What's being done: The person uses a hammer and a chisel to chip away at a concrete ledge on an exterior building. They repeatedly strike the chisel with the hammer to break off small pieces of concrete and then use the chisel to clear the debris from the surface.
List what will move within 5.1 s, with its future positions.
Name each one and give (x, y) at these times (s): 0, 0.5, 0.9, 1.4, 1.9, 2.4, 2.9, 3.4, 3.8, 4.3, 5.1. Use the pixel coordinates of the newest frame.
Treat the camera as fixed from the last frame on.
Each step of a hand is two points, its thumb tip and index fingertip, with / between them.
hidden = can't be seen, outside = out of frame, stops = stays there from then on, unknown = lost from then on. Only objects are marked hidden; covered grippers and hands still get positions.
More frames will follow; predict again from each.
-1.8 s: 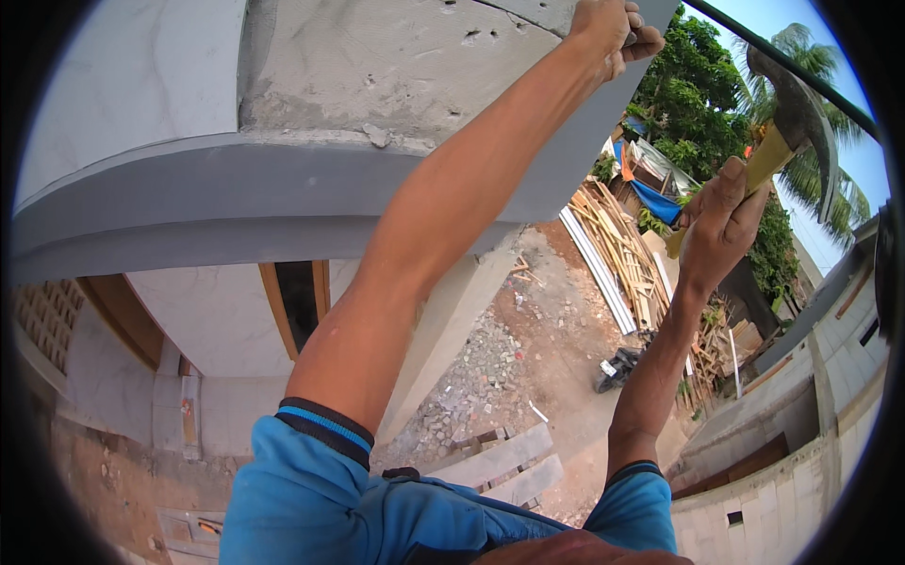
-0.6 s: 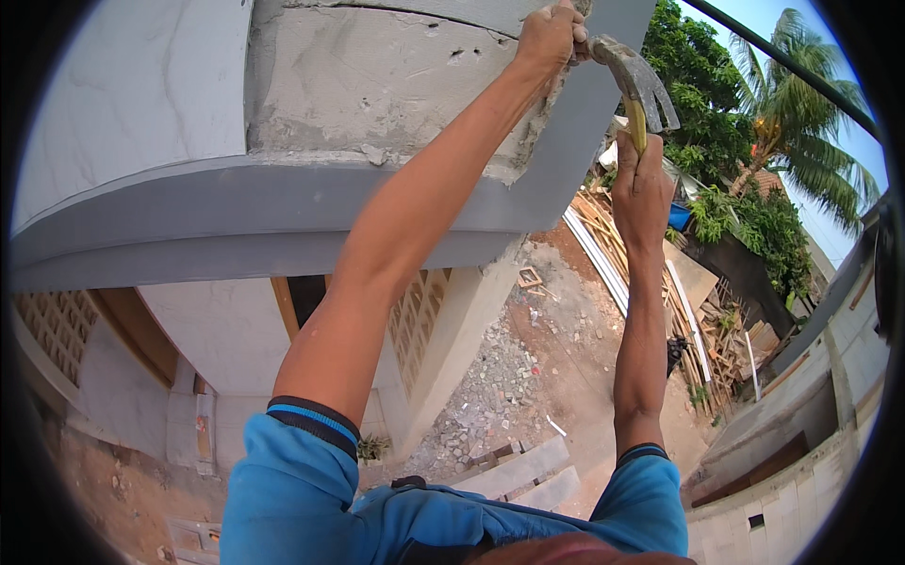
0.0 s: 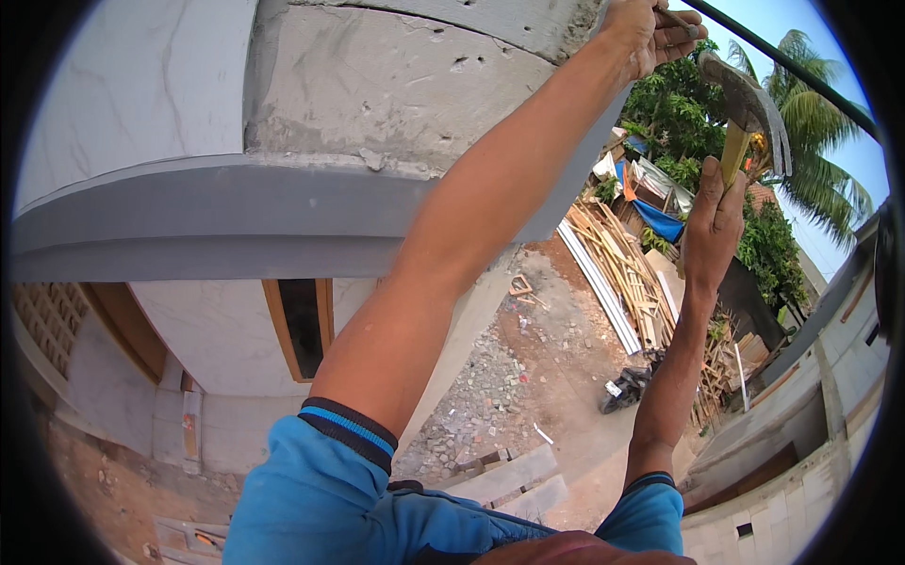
claw hammer with yellow handle: (737, 141) hidden hidden hidden (823, 97) (832, 192) (796, 174) (797, 215) (786, 200) (740, 203) (687, 147)
thin metal chisel: (673, 18) hidden hidden hidden (621, 83) (615, 80) (608, 77) (602, 75) (612, 49) (610, 49) (601, 59)
left hand: outside/(676, 12) outside outside outside (620, 49)/(638, 64) (535, 19)/(525, 19) (531, 44)/(512, 52) (608, 41)/(616, 54) (611, 21)/(608, 26) (606, 28)/(612, 39) (602, 34)/(605, 48)
right hand: (713, 165)/(711, 174) (742, 8)/(757, 19) outside/(728, 17) (760, 32)/(762, 52) (795, 120)/(799, 113) (807, 193)/(800, 184) (773, 199)/(755, 190) (776, 237)/(754, 247) (752, 217)/(743, 216) (670, 173)/(675, 178) (663, 175)/(666, 185)

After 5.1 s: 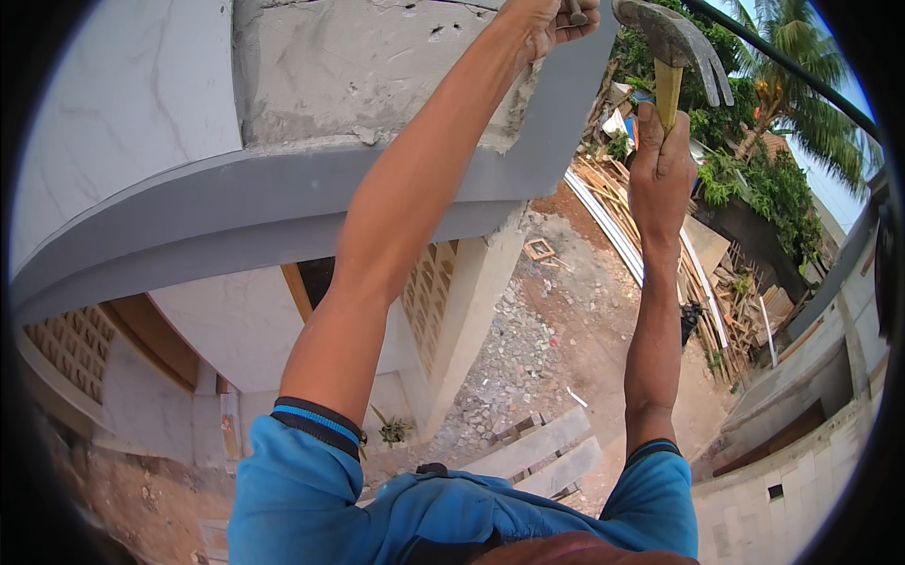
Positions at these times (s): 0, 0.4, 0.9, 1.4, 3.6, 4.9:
claw hammer with yellow handle: (667, 82) (785, 53) outside (720, 12) (708, 177) (553, 290)
thin metal chisel: (574, 10) outside hidden hidden (519, 83) (360, 516)
left hand: outside outside outside outside (518, 81)/(528, 91) (365, 514)/(368, 524)
right hand: (646, 111)/(654, 123) (769, 54)/(750, 79) outside/(736, 15) (714, 16)/(720, 52) (685, 195)/(683, 205) (536, 243)/(529, 241)

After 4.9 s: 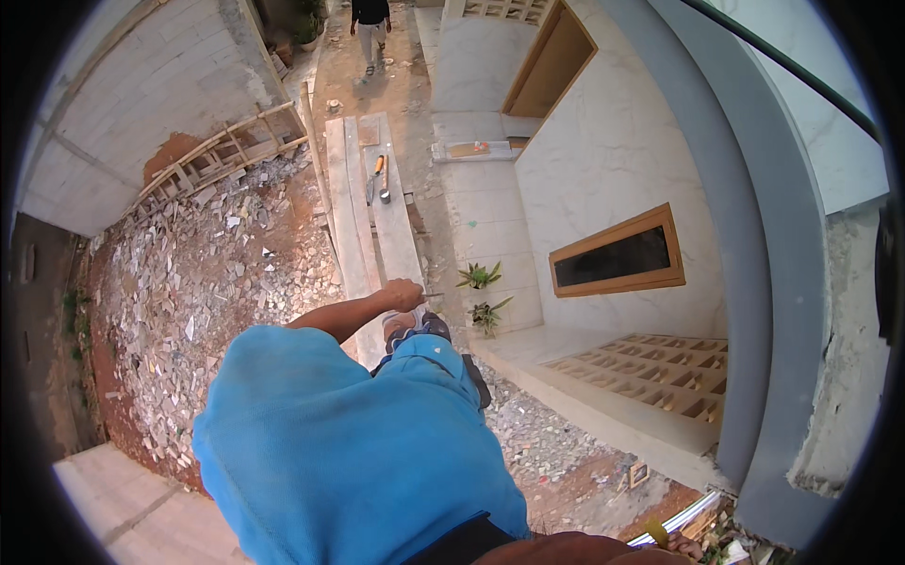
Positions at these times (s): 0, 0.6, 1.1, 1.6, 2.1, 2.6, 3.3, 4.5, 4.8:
claw hammer with yellow handle: (658, 531) outside hidden hidden hidden (564, 481) (553, 498) (546, 489) (555, 493)
thin metal chisel: (424, 295) (406, 292) (428, 280) (415, 268) (430, 277) (627, 313) (817, 335) hidden hidden
left hand: (428, 302)/(414, 301) (405, 297)/(398, 299) (424, 286)/(420, 291) (413, 276)/(407, 279) (436, 280)/(431, 285) (604, 318)/(609, 310) (797, 332)/(806, 320) unknown
right hand: (707, 517)/(707, 507) outside/(721, 557) unknown

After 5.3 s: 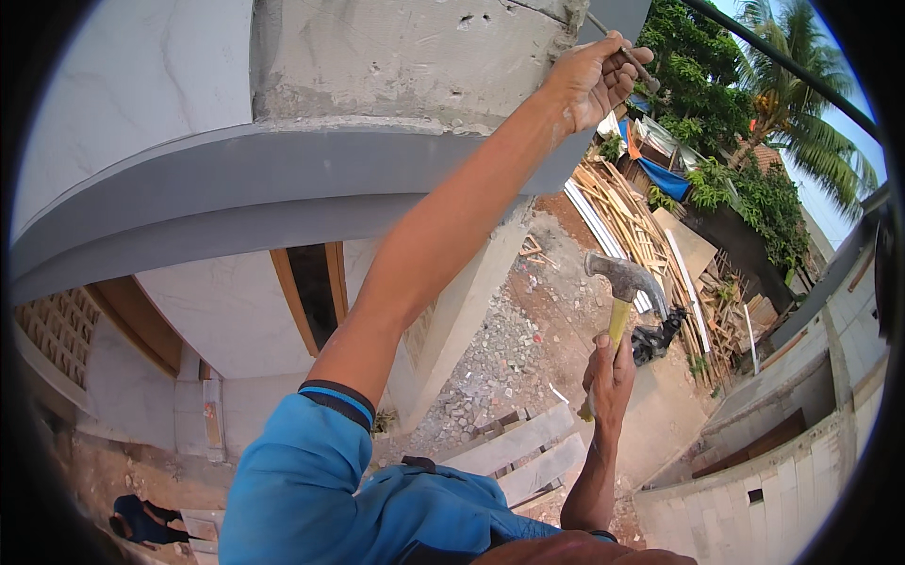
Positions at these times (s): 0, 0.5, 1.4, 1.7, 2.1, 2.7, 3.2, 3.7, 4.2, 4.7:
claw hammer with yellow handle: (619, 318) (692, 299) (699, 138) (765, 214) (712, 146) (671, 133) (672, 120) (639, 107) (672, 145) (716, 240)
thin metal chisel: (622, 51) (649, 33) (668, 31) (676, 38) (666, 34) (618, 19) (602, 18) (587, 26) (574, 57) hidden
left hand: (615, 32)/(637, 51) (632, 21)/(647, 29) (639, 10)/(655, 19) (645, 16)/(659, 25) (629, 9)/(642, 20) outside/(610, 9) outside/(596, 9) (581, 2)/(591, 16) (581, 50)/(580, 66) outside
right hand: (605, 336)/(598, 348) (670, 321)/(658, 329) (670, 144)/(664, 168) (744, 194)/(728, 192) (686, 157)/(677, 168) (631, 143)/(642, 137) (636, 139)/(650, 145) (622, 134)/(634, 139) (649, 165)/(654, 180) (697, 249)/(695, 254)

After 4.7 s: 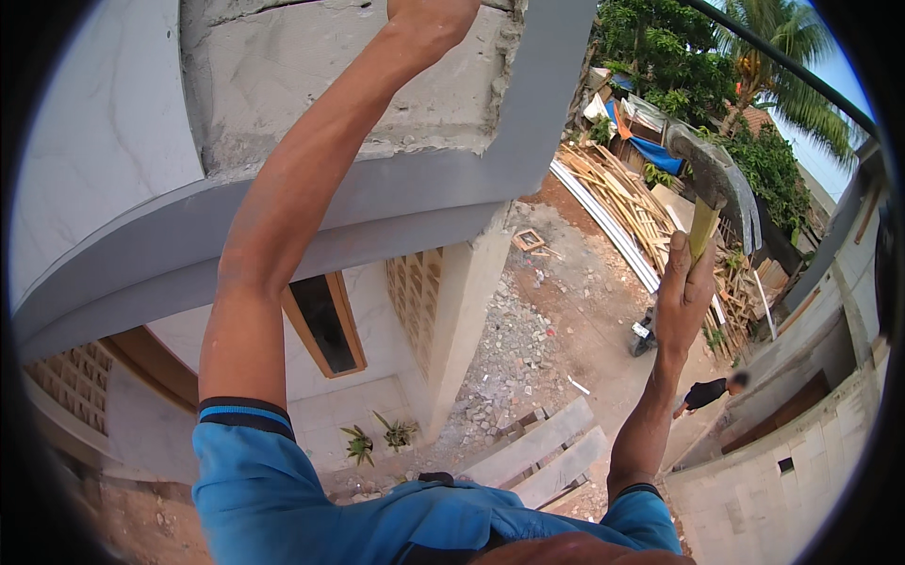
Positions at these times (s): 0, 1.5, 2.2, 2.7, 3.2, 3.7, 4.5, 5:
claw hammer with yellow handle: (703, 223) (566, 25) (593, 62) (557, 39) (565, 19) (565, 62) (565, 23) (551, 76)
thin metal chisel: hidden (351, 432) (361, 447) (355, 444) (350, 452) (349, 462) stops
left hand: outside (352, 441)/(359, 442) (361, 457)/(368, 461) (355, 458)/(361, 463) (350, 460)/(356, 466) (348, 468)/(355, 472) stops
right hand: (681, 237)/(681, 241) (570, 14)/(566, 43) outside/(604, 5) (548, 25)/(571, 52) (549, 19)/(570, 44) outside/(547, 11) (549, 2)/(552, 35) outside/(554, 24)

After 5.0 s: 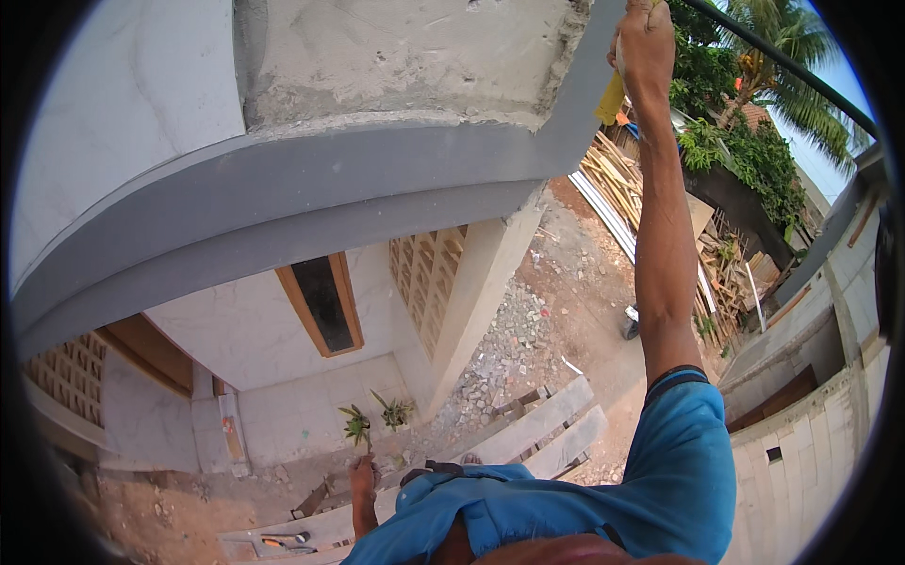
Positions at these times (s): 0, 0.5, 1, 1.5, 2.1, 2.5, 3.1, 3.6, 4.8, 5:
claw hammer with yellow handle: (622, 71) (627, 49) (593, 92) (608, 82) (610, 136) (629, 106) (577, 132) (579, 126) (581, 120) (591, 264)
thin metal chisel: (369, 445) (363, 445) (360, 451) (361, 449) (352, 458) (352, 447) (365, 451) (369, 456) (362, 387) (300, 246)
left hand: (371, 454)/(374, 459) (368, 450)/(369, 455) (359, 452)/(362, 457) (360, 452)/(364, 457) (353, 461)/(357, 467) (353, 454)/(357, 458) (362, 459)/(366, 465) (369, 458)/(372, 461) (362, 400)/(365, 402) (283, 298)/(282, 265)
right hand: outside/(628, 24) outside (585, 97)/(589, 121) (595, 76)/(599, 97) (641, 48)/(634, 54) (618, 83)/(617, 93) (573, 146)/(579, 161) (577, 139)/(584, 155) (574, 135)/(579, 162) (578, 274)/(566, 292)

